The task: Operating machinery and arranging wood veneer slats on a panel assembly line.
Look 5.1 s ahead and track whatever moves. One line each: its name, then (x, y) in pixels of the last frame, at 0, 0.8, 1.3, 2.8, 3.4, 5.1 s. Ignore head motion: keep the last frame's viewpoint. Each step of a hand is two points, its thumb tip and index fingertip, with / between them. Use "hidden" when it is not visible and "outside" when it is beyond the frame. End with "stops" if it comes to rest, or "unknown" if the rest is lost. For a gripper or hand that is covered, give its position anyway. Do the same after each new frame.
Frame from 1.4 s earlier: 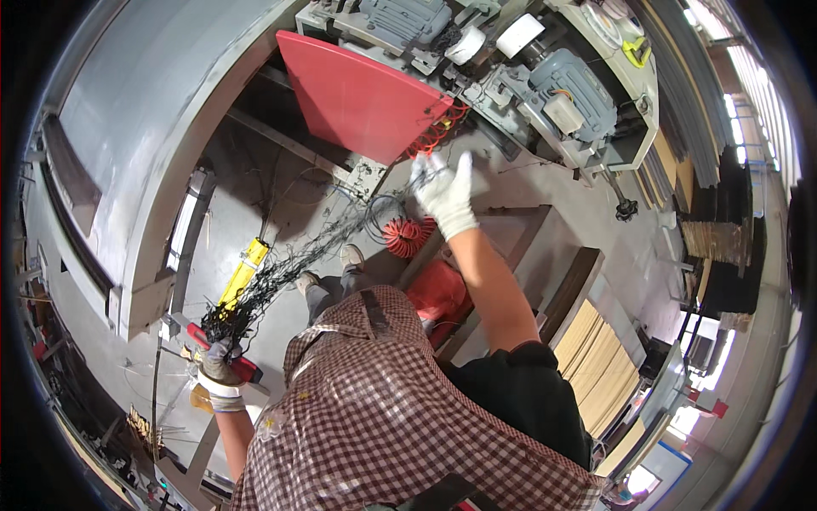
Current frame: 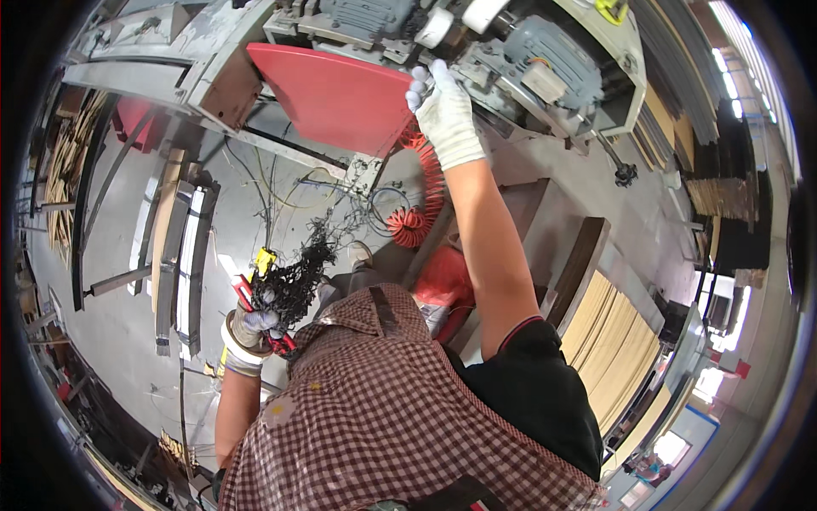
tangled bundle of black trimmings: (288, 284) (225, 422) (207, 421) outside outside outside
red utility knife: (263, 318) (215, 462) hidden outside outside outside
left hand: (273, 317)/(267, 293) (202, 456)/(191, 439) (246, 428)/(229, 421) outside outside outside
right hand: (442, 67)/(422, 70) (291, 334)/(286, 331) (201, 458)/(196, 453) outside outside outside

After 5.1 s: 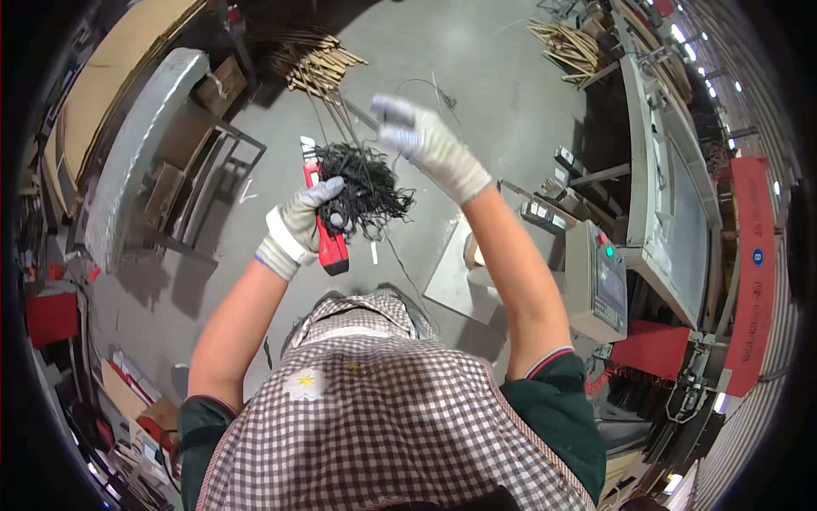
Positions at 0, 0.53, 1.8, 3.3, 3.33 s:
tangled bundle of black trimmings: (360, 187) (379, 63) outside hidden hidden
red utility knife: (324, 215) (344, 93) (346, 24) (366, 100) (371, 93)
left hand: (347, 180)/(362, 170) (359, 46)/(373, 54) (274, 81)/(275, 86) (316, 92)/(313, 83) (316, 91)/(313, 82)
right hand: (377, 135)/(376, 99) (384, 65)/(378, 59) (332, 2)/(334, 1) (369, 98)/(371, 100) (374, 92)/(373, 93)

